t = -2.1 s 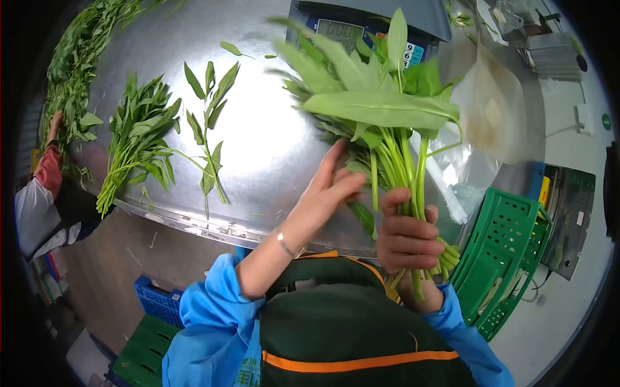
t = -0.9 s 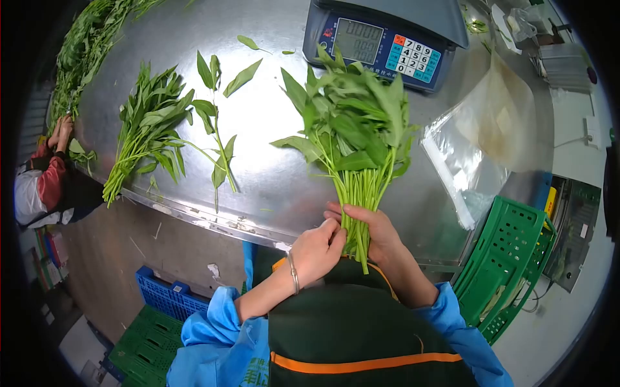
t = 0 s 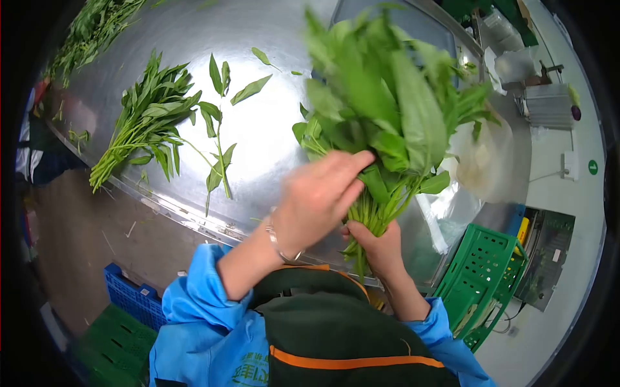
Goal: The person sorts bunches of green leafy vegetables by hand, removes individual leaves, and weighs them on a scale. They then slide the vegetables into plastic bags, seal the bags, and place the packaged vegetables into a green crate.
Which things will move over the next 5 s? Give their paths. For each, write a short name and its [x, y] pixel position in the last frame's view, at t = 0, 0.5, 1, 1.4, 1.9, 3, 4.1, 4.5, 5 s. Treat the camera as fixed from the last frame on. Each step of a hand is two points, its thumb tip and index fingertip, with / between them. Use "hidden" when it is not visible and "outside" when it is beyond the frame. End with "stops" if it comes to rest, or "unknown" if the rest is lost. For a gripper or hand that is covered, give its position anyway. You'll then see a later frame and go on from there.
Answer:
bunch of leafy greens: [383, 135] [320, 177] [346, 166] [515, 128] outside [415, 16] stops
bunch of leafy greens: [145, 121] [145, 121] [145, 121] [145, 121] [147, 121] [247, 187] [161, 88] [221, 140] [224, 138]
thin leafy sprig: [219, 135] [219, 135] [219, 135] [219, 135] [219, 135] [220, 110] hidden hidden hidden
left hand: [346, 178]/[356, 144] [244, 139]/[293, 126] [253, 114]/[299, 100] [171, 140]/[200, 125] [111, 174]/[97, 144] [162, 161]/[170, 152] [179, 95]/[194, 87] [245, 170]/[253, 164] [239, 158]/[259, 158]
right hand: [354, 222]/[356, 210] [399, 187]/[384, 156] [414, 180]/[412, 146] [495, 178]/[493, 144] [546, 47]/[545, 16] [275, 249]/[270, 231] [263, 137]/[262, 129] [255, 178]/[262, 167] [229, 193]/[237, 152]

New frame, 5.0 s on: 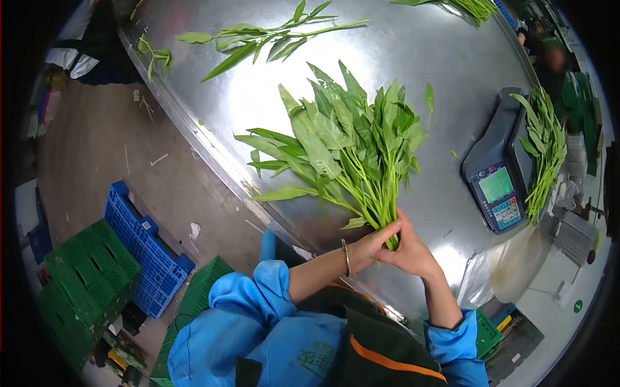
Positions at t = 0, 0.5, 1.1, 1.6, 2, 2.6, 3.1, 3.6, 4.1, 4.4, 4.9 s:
bunch of leafy greens: [354, 160] [355, 156] [370, 168] [378, 189] [381, 191] [379, 206] [381, 211] [389, 211] [395, 214] [488, 172] [404, 180]
left hand: [397, 224]/[406, 225] [348, 210]/[353, 197] [337, 176]/[334, 172] [363, 114]/[367, 106] [369, 118]/[371, 116] [313, 57]/[317, 48] [324, 58]/[322, 46] [369, 144]/[370, 137] [263, 60]/[253, 55] [392, 264]/[402, 239] [394, 239]/[394, 218]
right hand: [377, 254]/[390, 209] [388, 244]/[391, 215] [378, 252]/[393, 227] [386, 266]/[404, 243] [392, 270]/[408, 247] [398, 274]/[410, 254] [402, 276]/[415, 257] [402, 275]/[415, 257] [403, 274]/[418, 256] [446, 251]/[446, 233] [409, 243]/[399, 236]

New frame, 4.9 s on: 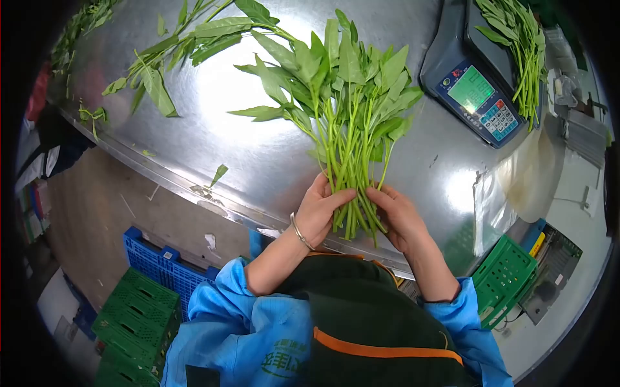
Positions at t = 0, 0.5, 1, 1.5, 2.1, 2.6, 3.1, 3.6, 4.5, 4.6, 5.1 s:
bunch of leafy greens: [344, 121] [340, 128] [343, 129] [338, 122] [337, 117] [330, 107] [344, 115] [340, 111] [348, 115] [354, 115] [363, 159]
left hand: [351, 191]/[348, 167] [359, 206]/[366, 187] [367, 200]/[374, 184] [359, 178]/[367, 177] [358, 181]/[359, 176] [351, 183]/[353, 169] [353, 195]/[354, 181] [341, 189]/[349, 188] [344, 170]/[343, 152] [347, 173]/[345, 159] [152, 48]/[160, 61]
right hand: [373, 190]/[363, 184] [379, 189]/[378, 173] [374, 163]/[376, 163] [406, 213]/[401, 208] [375, 212]/[374, 210] [349, 186]/[374, 147] [370, 183]/[359, 177] [360, 193]/[354, 174] [357, 197]/[353, 176] [358, 195]/[353, 177] [446, 218]/[432, 190]

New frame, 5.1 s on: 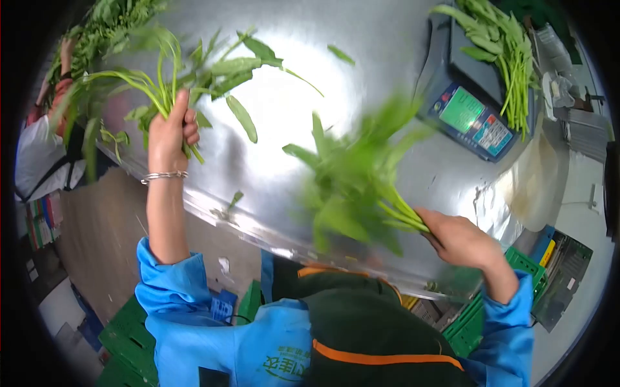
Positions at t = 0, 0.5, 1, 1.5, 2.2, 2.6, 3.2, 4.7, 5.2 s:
bunch of leafy greens: [358, 184] [565, 48] [524, 79] [524, 79] hidden hidden hidden hidden hidden
long leafy stalk: [186, 87] [186, 87] [186, 87] [186, 87] [186, 87] [159, 85] hidden hidden hidden
left hand: [179, 90]/[185, 100] [290, 69]/[268, 67] [320, 101]/[316, 107] [383, 243]/[388, 231] [384, 212]/[392, 199] [172, 65]/[166, 51] [207, 48]/[205, 40] unknown
right hand: [435, 231]/[421, 207] [551, 107]/[559, 96] [477, 183]/[470, 166] [388, 228]/[378, 228] [547, 122]/[542, 110] [554, 158]/[558, 150] [510, 235]/[525, 229] unknown

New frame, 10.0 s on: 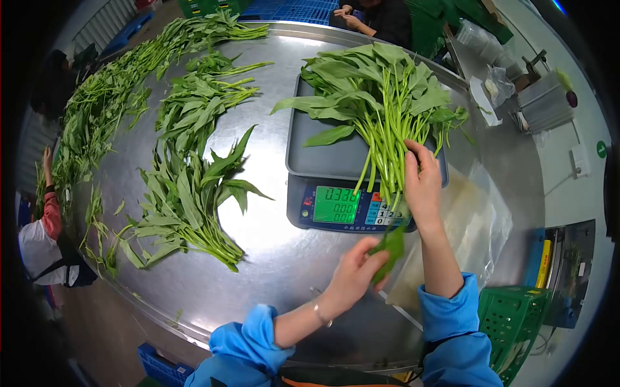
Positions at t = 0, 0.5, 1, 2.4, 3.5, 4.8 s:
bunch of leafy greens: [380, 111] [383, 112] [379, 111] [325, 248] [301, 284] [322, 309]
single green leaf: [389, 252] [134, 163] stops
left hand: [366, 239]/[370, 243] [369, 185]/[360, 157] [383, 240]/[388, 234] [323, 324]/[338, 313] [317, 347]/[319, 331] [321, 363]/[324, 350]
right hand: [411, 156]/[411, 143] [394, 166]/[412, 149] [401, 161]/[421, 140] [385, 316]/[372, 302] [329, 316]/[331, 301] [348, 354]/[345, 339]

